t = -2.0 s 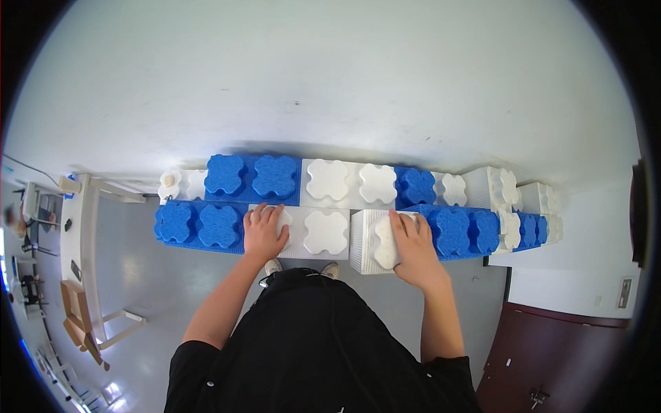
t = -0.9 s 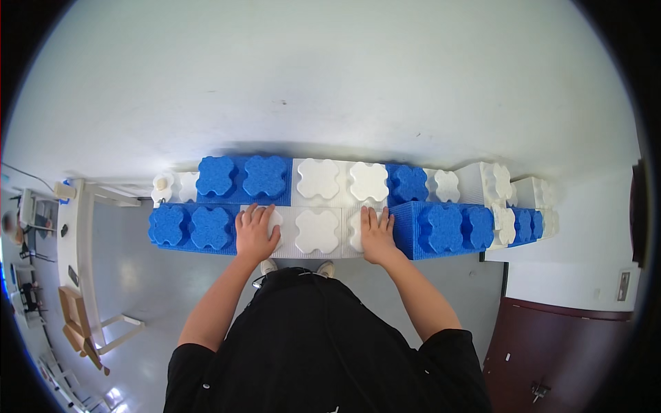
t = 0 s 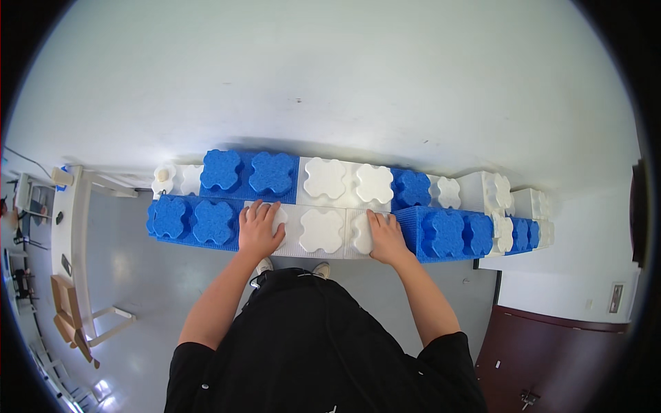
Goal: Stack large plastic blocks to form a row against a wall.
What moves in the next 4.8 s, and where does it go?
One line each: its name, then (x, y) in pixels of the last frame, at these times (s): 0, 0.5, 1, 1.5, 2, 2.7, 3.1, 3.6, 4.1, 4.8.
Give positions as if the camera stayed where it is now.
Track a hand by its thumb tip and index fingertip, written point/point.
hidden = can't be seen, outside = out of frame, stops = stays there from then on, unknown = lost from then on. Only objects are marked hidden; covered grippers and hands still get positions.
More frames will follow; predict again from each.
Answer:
white single-stud block: (371, 233) (371, 234) (370, 233) (371, 235) (375, 236) (387, 175) (385, 174) (382, 177) (384, 174) (340, 156)
right hand: (375, 250)/(370, 211) (375, 251)/(371, 212) (372, 247)/(366, 210) (375, 252)/(368, 213) (386, 256)/(379, 212) (406, 190)/(401, 140) (401, 182)/(392, 136) (395, 189)/(391, 141) (401, 193)/(394, 138) (350, 176)/(345, 117)

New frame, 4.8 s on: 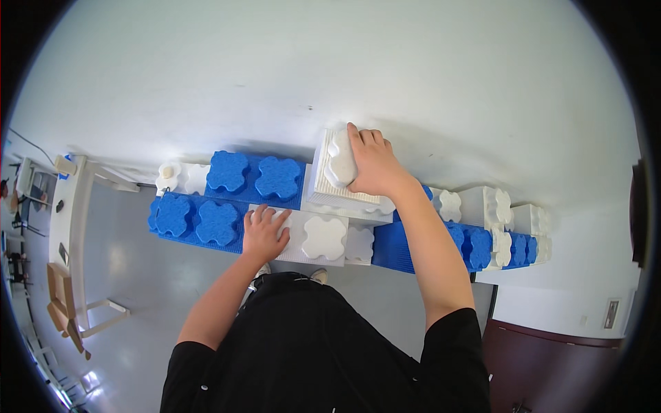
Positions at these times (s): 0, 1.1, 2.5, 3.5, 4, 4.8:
white single-stud block: (346, 165) (335, 175) (281, 160) (277, 161) (279, 160) (283, 163)
left hand: (285, 231)/(288, 211) (286, 232)/(288, 212) (202, 214)/(195, 199) (182, 203)/(171, 196) (183, 201)/(171, 193) (186, 195)/(183, 195)
right hand: (355, 186)/(353, 126) (338, 197)/(338, 139) (294, 185)/(294, 118) (288, 185)/(286, 124) (288, 184)/(287, 125) (317, 221)/(341, 202)

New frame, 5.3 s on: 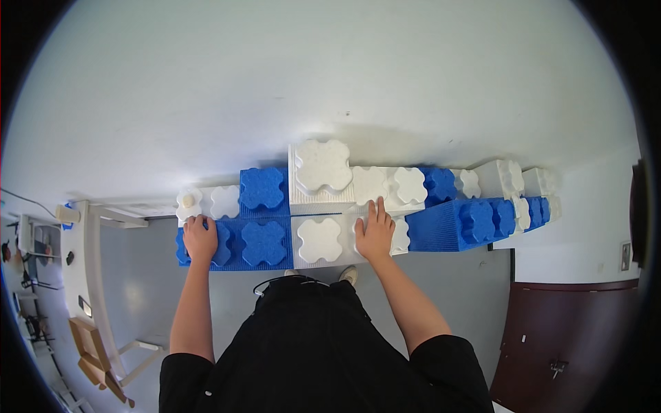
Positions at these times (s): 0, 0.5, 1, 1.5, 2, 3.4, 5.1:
left hand: (209, 219)/(206, 222) (245, 201)/(242, 182) (334, 198)/(341, 163) (328, 198)/(342, 164) (279, 210)/(270, 179) (220, 224)/(215, 225) (220, 224)/(215, 225)
right hand: (359, 223)/(373, 202) (357, 224)/(371, 203) (355, 224)/(370, 204) (354, 225)/(369, 203) (354, 225)/(369, 204) (357, 225)/(366, 219) (357, 225)/(366, 220)

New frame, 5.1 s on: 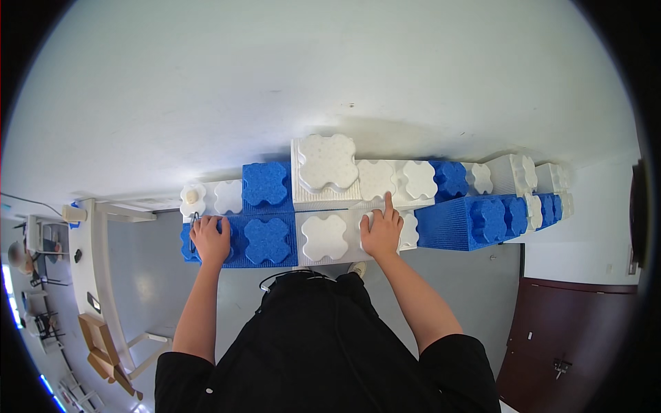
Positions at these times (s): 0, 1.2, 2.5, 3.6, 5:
white single-stud block: (326, 166) (324, 168) (324, 168) (321, 164) (255, 170)
left hand: (224, 220)/(220, 221) (314, 192)/(352, 145) (313, 191)/(356, 145) (310, 186)/(351, 133) (241, 197)/(265, 126)

